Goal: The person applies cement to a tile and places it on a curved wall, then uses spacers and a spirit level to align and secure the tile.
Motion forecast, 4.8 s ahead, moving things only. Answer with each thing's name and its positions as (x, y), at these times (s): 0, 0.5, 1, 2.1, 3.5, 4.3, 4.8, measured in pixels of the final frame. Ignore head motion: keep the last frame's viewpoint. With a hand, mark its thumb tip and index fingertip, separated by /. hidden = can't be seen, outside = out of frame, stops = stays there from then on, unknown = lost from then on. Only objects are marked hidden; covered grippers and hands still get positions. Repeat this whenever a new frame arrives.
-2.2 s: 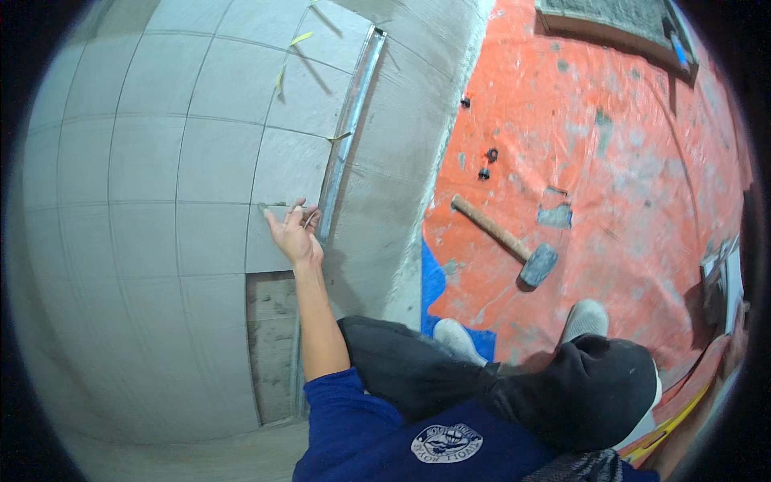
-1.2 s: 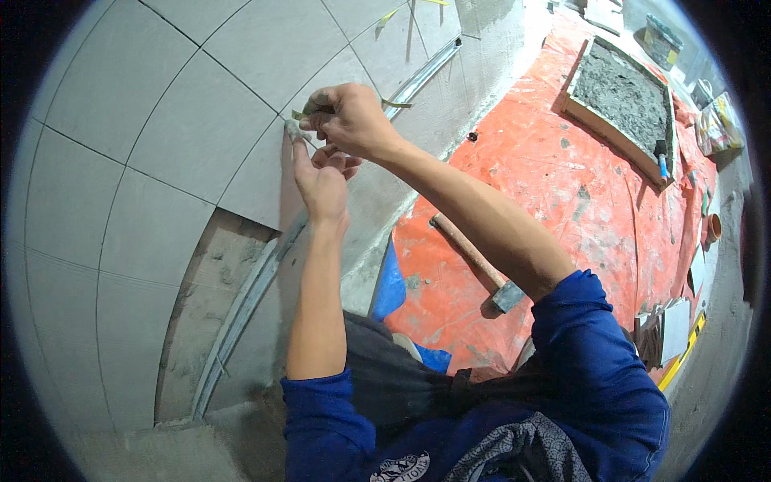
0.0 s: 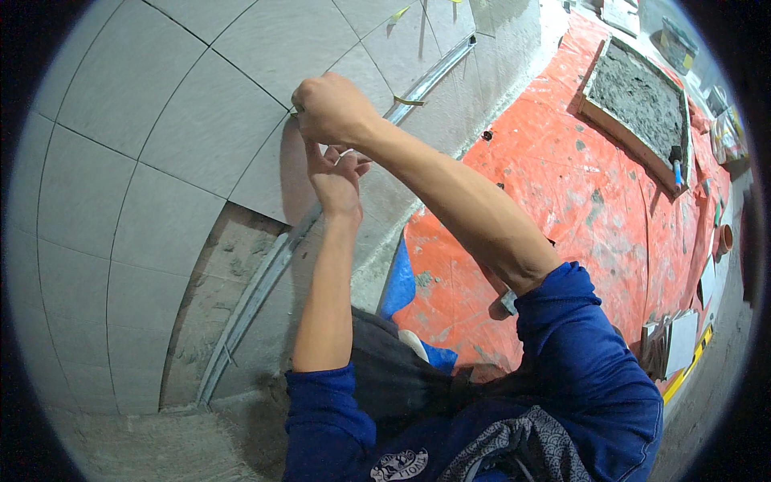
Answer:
left hand: (356, 156)/(312, 121) (343, 143)/(324, 125) (344, 148)/(316, 125) (251, 217)/(234, 208) (228, 223)/(220, 222) (373, 292)/(364, 297) (350, 130)/(349, 122)
right hand: (312, 125)/(309, 117) (300, 124)/(303, 118) (301, 119)/(305, 110) (364, 166)/(356, 159) (352, 192)/(351, 185) (292, 187)/(302, 183) (326, 154)/(336, 134)

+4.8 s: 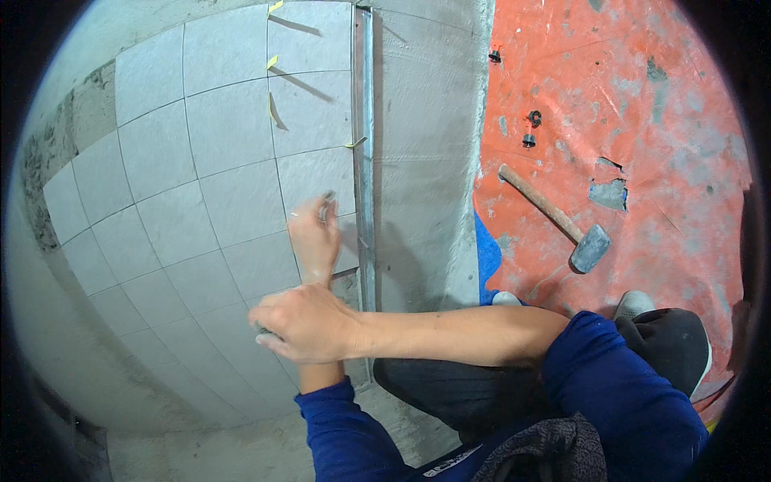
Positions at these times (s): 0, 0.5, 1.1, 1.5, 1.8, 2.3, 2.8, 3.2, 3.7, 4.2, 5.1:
left hand: (332, 206)/(328, 199) (280, 188)/(277, 162) (282, 188)/(279, 161) (336, 207)/(328, 198) (477, 255)/(473, 258) (459, 245)/(459, 242) (397, 269)/(399, 273) (326, 245)/(304, 228) (324, 241)/(299, 221) (346, 233)/(332, 224) (407, 281)/(402, 281)
right hand: (266, 338)/(266, 323) (256, 346)/(257, 333) (259, 338)/(262, 328) (274, 369)/(263, 345) (315, 368)/(301, 346) (337, 260)/(344, 251) (340, 222)/(351, 219) (358, 221)/(370, 221) (365, 220)/(378, 218) (366, 220)/(381, 216) (353, 300)/(359, 288)

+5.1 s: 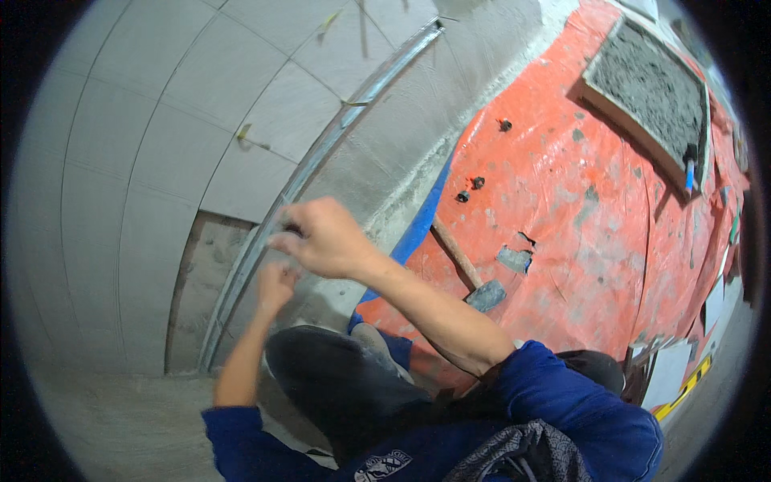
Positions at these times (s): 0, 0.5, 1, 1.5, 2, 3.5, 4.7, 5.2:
left hand: (297, 266)/(290, 264) (328, 370)/(322, 369) (259, 283)/(263, 293) (240, 239)/(218, 212) (245, 229)/(215, 203) (227, 216)/(219, 195) (294, 295)/(299, 292) (308, 364)/(316, 357)
right hand: (274, 244)/(283, 235) (273, 249)/(263, 231) (290, 223)/(305, 223) (290, 255)/(299, 249) (477, 358)/(483, 355) (417, 394)/(420, 391) unknown

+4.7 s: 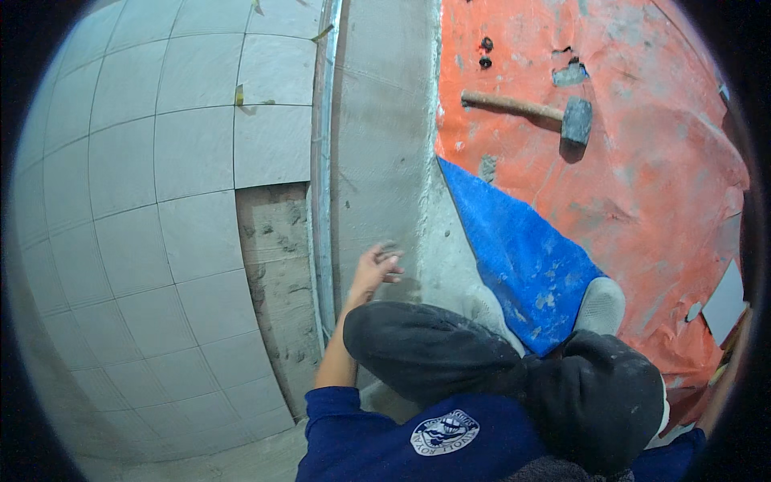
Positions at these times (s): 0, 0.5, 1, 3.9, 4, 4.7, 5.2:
long yellow tile spacer strip: hidden hidden hidden (323, 164) (320, 162) (312, 147) (310, 146)
left hand: (393, 254)/(397, 250) (441, 317)/(449, 306) (352, 240)/(352, 228) (264, 157)/(270, 129) (261, 157)/(267, 129) (258, 157)/(258, 132) (260, 156)/(258, 133)

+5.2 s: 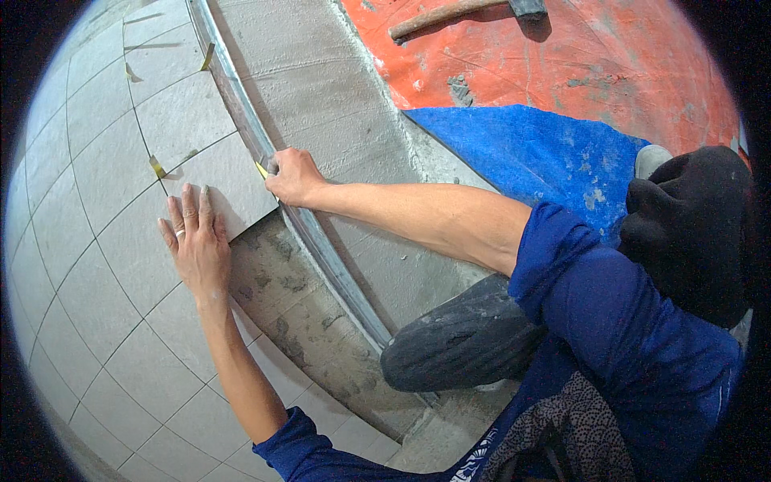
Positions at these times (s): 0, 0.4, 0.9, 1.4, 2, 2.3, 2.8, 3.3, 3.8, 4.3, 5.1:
left hand: (216, 213)/(202, 191) (217, 215)/(202, 192) (216, 215)/(202, 192) (216, 216)/(202, 192) (215, 216)/(202, 193) (215, 217)/(203, 193) (216, 218)/(203, 193) (260, 233)/(234, 185) (261, 231)/(236, 186) unknown

